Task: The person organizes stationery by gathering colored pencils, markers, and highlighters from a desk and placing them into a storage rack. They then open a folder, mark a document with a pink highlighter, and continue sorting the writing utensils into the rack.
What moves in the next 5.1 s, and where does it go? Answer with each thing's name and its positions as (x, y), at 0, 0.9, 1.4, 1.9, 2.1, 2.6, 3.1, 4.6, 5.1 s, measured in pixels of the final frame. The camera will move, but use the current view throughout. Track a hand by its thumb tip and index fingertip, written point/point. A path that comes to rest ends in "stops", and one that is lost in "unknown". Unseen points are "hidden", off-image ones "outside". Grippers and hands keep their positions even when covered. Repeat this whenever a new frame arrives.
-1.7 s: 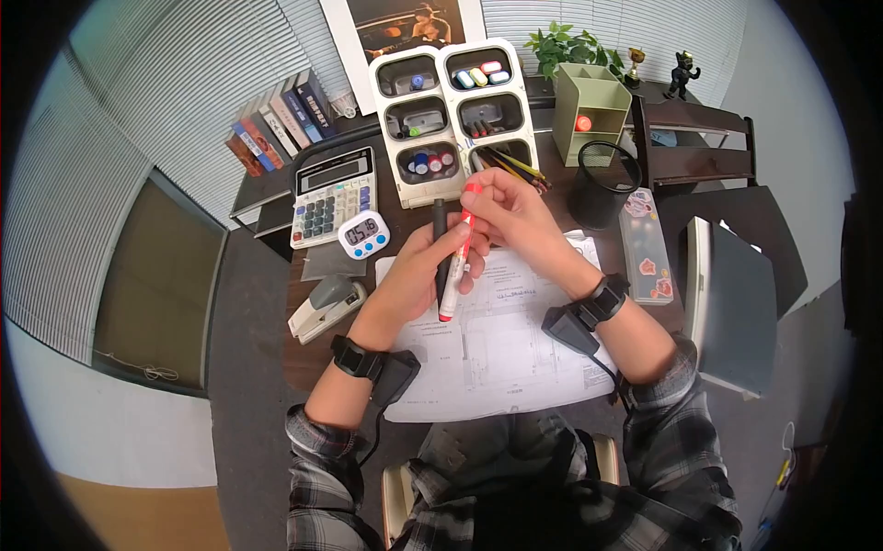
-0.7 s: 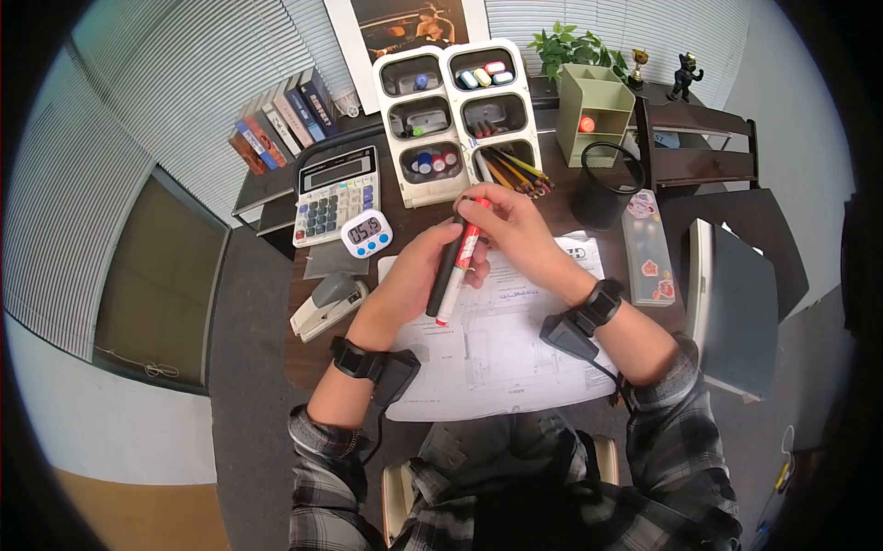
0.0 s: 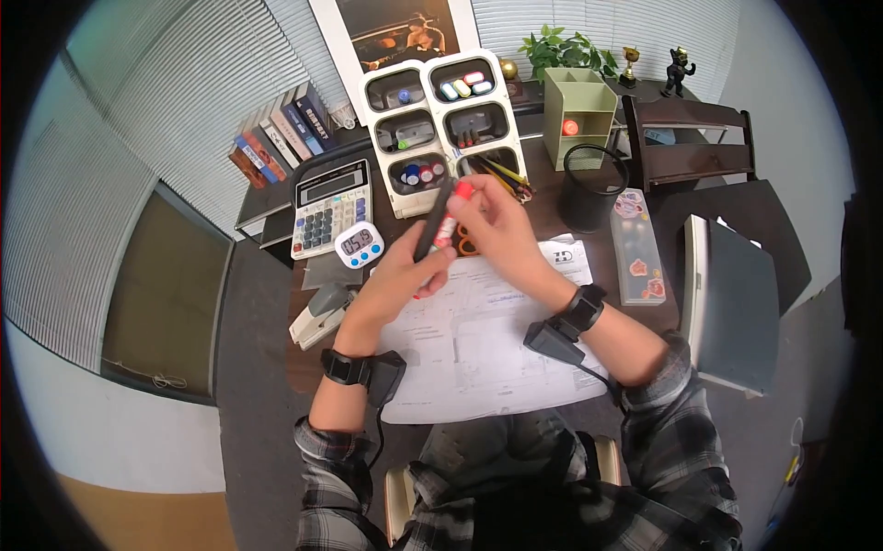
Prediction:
red and white marker: (448, 227) (378, 102) (381, 104) (381, 101) (381, 100) (391, 95) stops
black marker: (433, 220) (370, 98) (377, 95) (386, 96) (394, 97) (406, 95) stops
left hand: (452, 251)/(447, 246) (371, 113)/(359, 111) (372, 104)/(363, 90) (383, 103)/(378, 87) (394, 102)/(386, 83) (401, 101)/(395, 86) (404, 109)/(397, 80) (488, 199)/(500, 168) (483, 199)/(492, 167)
right hand: (453, 204)/(454, 192) (426, 279)/(433, 271) (425, 282)/(432, 272) (427, 281)/(434, 274) (427, 283)/(434, 274) (428, 284)/(435, 276) (428, 283)/(436, 277) (440, 274)/(437, 276) (437, 274)/(435, 272)

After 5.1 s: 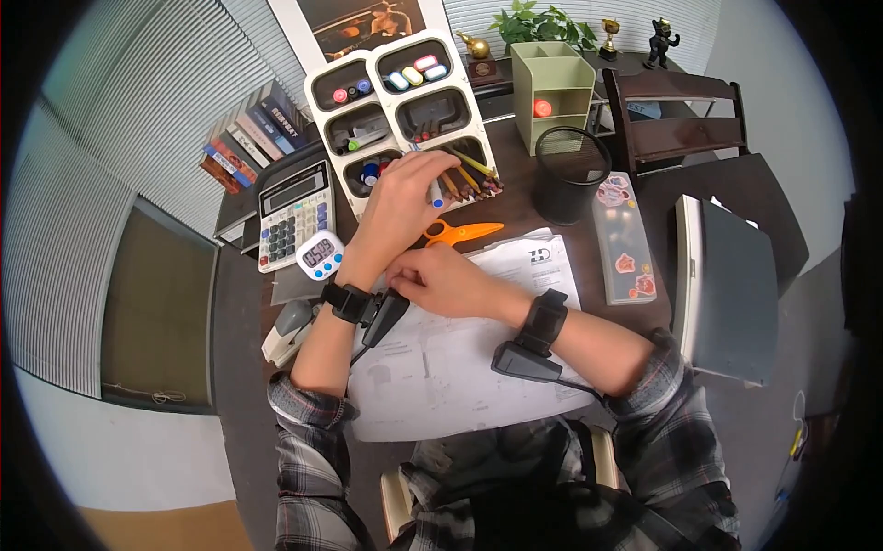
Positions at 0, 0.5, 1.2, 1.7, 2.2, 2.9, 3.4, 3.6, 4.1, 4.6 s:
left hand: (445, 198)/(452, 162) (401, 215)/(400, 184) (416, 232)/(419, 220) (421, 242)/(421, 218) (428, 251)/(426, 226) (425, 249)/(424, 230) (406, 221)/(405, 216) (402, 213)/(407, 212) (284, 137)/(289, 148) (308, 120)/(316, 131)
right hand: (400, 285)/(398, 282) (414, 255)/(422, 254) (434, 251)/(437, 227) (431, 246)/(425, 226) (441, 243)/(437, 226) (432, 235)/(431, 227) (429, 243)/(428, 231) (430, 240)/(428, 230) (393, 281)/(403, 275) (359, 542)/(355, 525)

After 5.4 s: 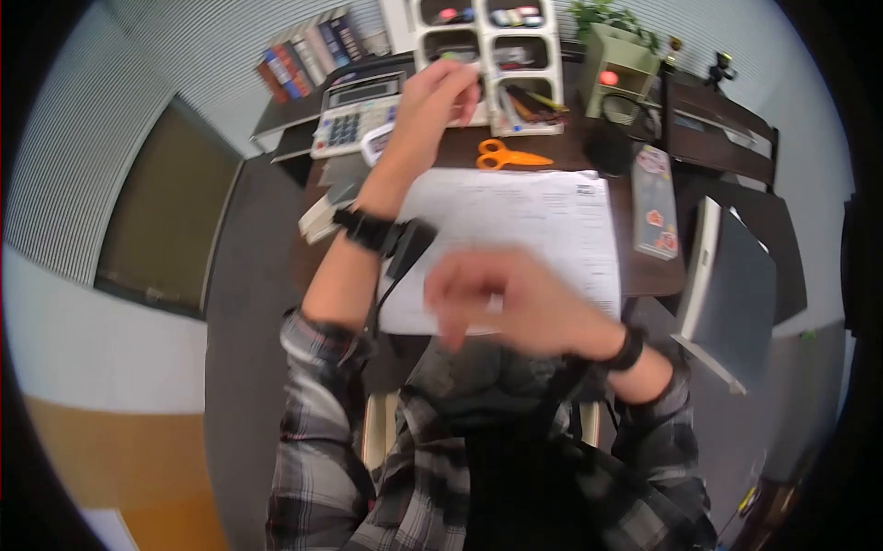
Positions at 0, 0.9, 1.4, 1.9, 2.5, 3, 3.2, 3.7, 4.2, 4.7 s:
left hand: (469, 71)/(476, 83) (548, 187)/(550, 172) unknown
right hand: (441, 310)/(440, 309) (456, 181)/(451, 189) (426, 198)/(428, 208) (427, 197)/(428, 206) (436, 176)/(436, 181) (480, 162)/(486, 156) (485, 161)/(492, 148) (482, 162)/(492, 143) (487, 159)/(501, 146) (486, 164)/(500, 149)

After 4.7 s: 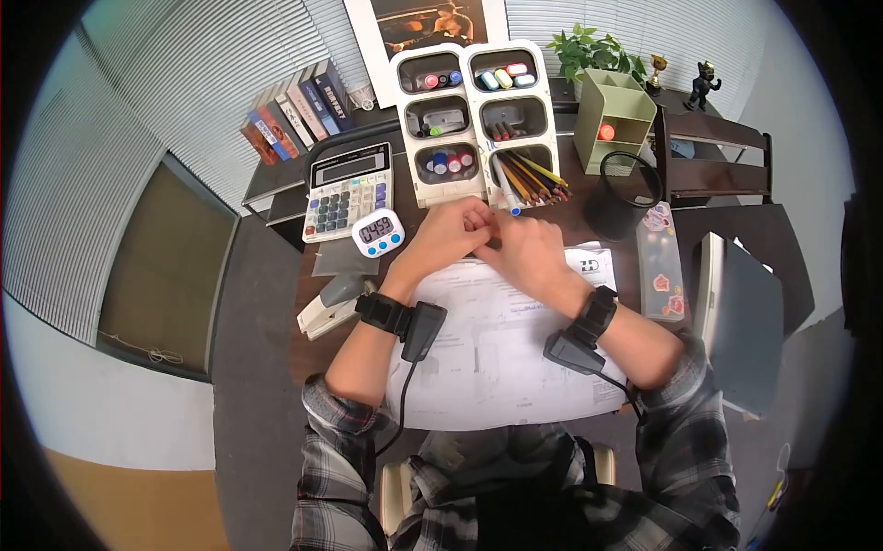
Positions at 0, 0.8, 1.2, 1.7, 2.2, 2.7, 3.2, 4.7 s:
left hand: (487, 232)/(489, 224) (489, 231)/(486, 221) (486, 230)/(483, 220) (484, 230)/(479, 221) (469, 199)/(470, 187) (514, 206)/(538, 168) (517, 195)/(527, 169) (503, 202)/(506, 174)
right hand: (485, 247)/(498, 229) (482, 243)/(494, 217) (481, 243)/(498, 210) unknown

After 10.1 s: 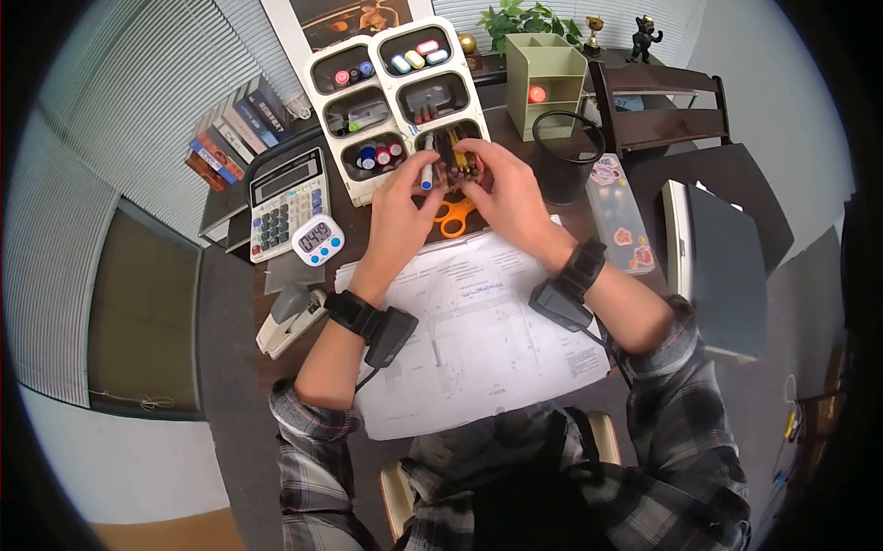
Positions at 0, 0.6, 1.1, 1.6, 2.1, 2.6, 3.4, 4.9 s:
right hand: (467, 184)/(462, 150) (472, 185)/(463, 149) (466, 183)/(462, 144) (472, 186)/(467, 141) (463, 187)/(452, 149) (460, 188)/(452, 152) (460, 179)/(458, 154) (470, 158)/(470, 141)

